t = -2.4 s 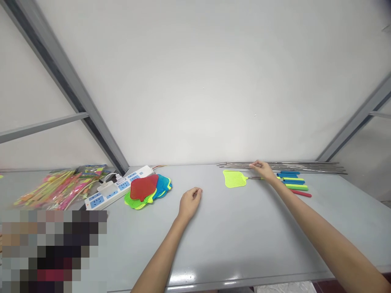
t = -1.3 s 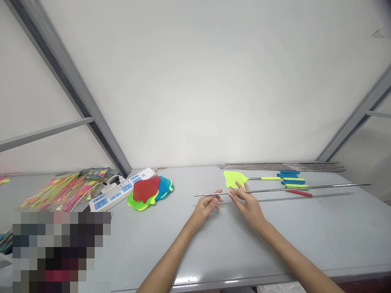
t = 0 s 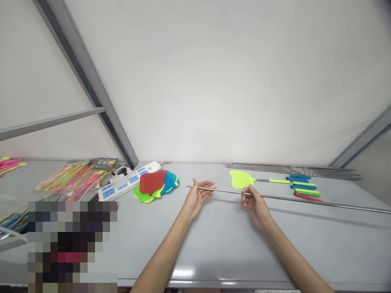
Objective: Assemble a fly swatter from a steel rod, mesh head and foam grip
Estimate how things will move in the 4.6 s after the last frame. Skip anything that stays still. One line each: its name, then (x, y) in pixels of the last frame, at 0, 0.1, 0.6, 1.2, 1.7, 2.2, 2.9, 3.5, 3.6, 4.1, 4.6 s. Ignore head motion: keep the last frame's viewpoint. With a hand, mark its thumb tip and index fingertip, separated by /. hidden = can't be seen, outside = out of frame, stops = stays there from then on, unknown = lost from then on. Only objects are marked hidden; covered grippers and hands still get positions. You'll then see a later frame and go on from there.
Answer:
long steel rod: (282, 199) (283, 201) (273, 198) (273, 205) (266, 201) (264, 200) (277, 204) (277, 203) (277, 203) (273, 201) (273, 203)
left hand: (197, 179)/(210, 183) (198, 180)/(212, 186) (201, 182)/(214, 187) (214, 188)/(224, 190) (217, 190)/(231, 195) (216, 190)/(229, 195) (223, 195)/(229, 204) (221, 197)/(220, 196) (222, 198)/(218, 201) (220, 197)/(209, 203) (218, 199)/(211, 206)
right hand: (251, 187)/(244, 192) (245, 187)/(239, 195) (228, 185)/(224, 198) (226, 191)/(224, 209) (226, 192)/(228, 208) (227, 191)/(229, 208) (228, 187)/(229, 203) (226, 190)/(225, 204) (224, 191)/(223, 205) (230, 188)/(231, 205) (227, 192)/(229, 208)

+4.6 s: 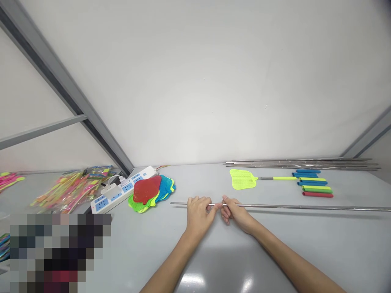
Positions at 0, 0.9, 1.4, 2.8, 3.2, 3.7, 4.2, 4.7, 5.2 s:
long steel rod: (278, 207) (280, 204) (282, 205) (283, 202) stops
left hand: (217, 204)/(210, 213) (219, 202)/(214, 208) (215, 199)/(209, 197) (214, 201)/(201, 210) (214, 201)/(202, 210) stops

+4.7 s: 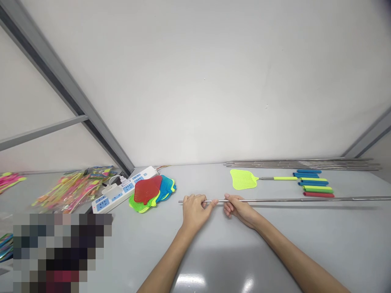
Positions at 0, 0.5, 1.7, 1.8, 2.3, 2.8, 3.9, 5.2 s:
long steel rod: (283, 200) (283, 201) (284, 196) (284, 196) (284, 196) (285, 198) (289, 191) (294, 191)

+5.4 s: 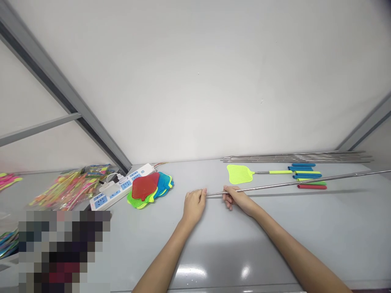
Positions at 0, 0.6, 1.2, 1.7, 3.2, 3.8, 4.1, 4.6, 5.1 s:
long steel rod: (288, 184) (293, 187) (292, 186) (294, 185) (294, 184) (295, 186) (296, 185) (296, 185) (293, 190)
left hand: (205, 191)/(205, 202) (204, 189)/(203, 195) (211, 193)/(209, 192) (211, 193)/(209, 199) (214, 198)/(211, 208) (216, 198)/(211, 205) (215, 199)/(212, 204) (214, 196)/(213, 199) (209, 193)/(209, 195)
right hand: (224, 186)/(224, 199) (224, 185)/(222, 197) (225, 184)/(222, 195) (225, 184)/(220, 198) (222, 190)/(219, 207) (221, 190)/(219, 204) (221, 189)/(217, 202) stops

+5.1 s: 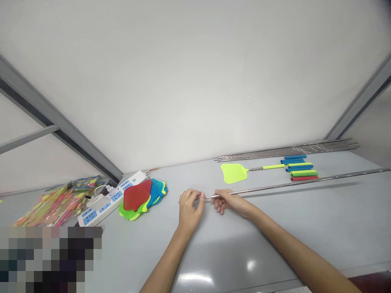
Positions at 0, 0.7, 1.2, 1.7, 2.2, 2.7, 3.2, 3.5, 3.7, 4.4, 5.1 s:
long steel rod: (286, 185) (283, 187) (279, 188) (265, 189) (263, 189) (265, 189) (263, 190) (263, 189) (263, 187) (265, 185) (270, 169)
left hand: (203, 196)/(204, 198) (200, 194)/(201, 197) (196, 193)/(197, 199) (187, 190)/(189, 199) (181, 188)/(179, 200) (180, 187)/(176, 201) (168, 189)/(177, 196) (179, 189)/(181, 198) (183, 189)/(183, 195) (187, 189)/(187, 198) (207, 200)/(200, 210)
right hand: (216, 189)/(212, 202) (216, 189)/(212, 202) (217, 189)/(213, 201) (218, 187)/(213, 199) (218, 187)/(213, 199) (218, 187)/(213, 199) (219, 186)/(214, 199) (220, 185)/(214, 196) (222, 183)/(215, 193) (224, 181)/(218, 190) (235, 178)/(227, 177)

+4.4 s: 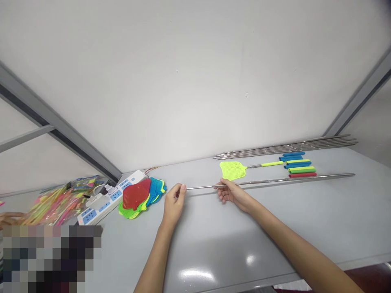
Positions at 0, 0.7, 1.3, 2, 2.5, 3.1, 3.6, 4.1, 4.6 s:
long steel rod: (263, 182) (267, 166) (276, 167) (280, 170) (273, 166) (274, 169) (275, 169) (279, 164) (279, 172)
left hand: (185, 187)/(185, 196) (206, 198)/(199, 208) (202, 195)/(197, 206) (201, 194)/(197, 206) (203, 193)/(197, 205) (200, 192)/(197, 204) (201, 192)/(197, 204) (202, 195)/(198, 206) (202, 195)/(198, 206)
right hand: (222, 179)/(216, 187) (233, 176)/(225, 175) (231, 177)/(223, 176) (228, 181)/(220, 182) (228, 180)/(222, 183) (227, 180)/(222, 183) (228, 181)/(222, 183) (228, 181)/(221, 183) (224, 187)/(217, 189)

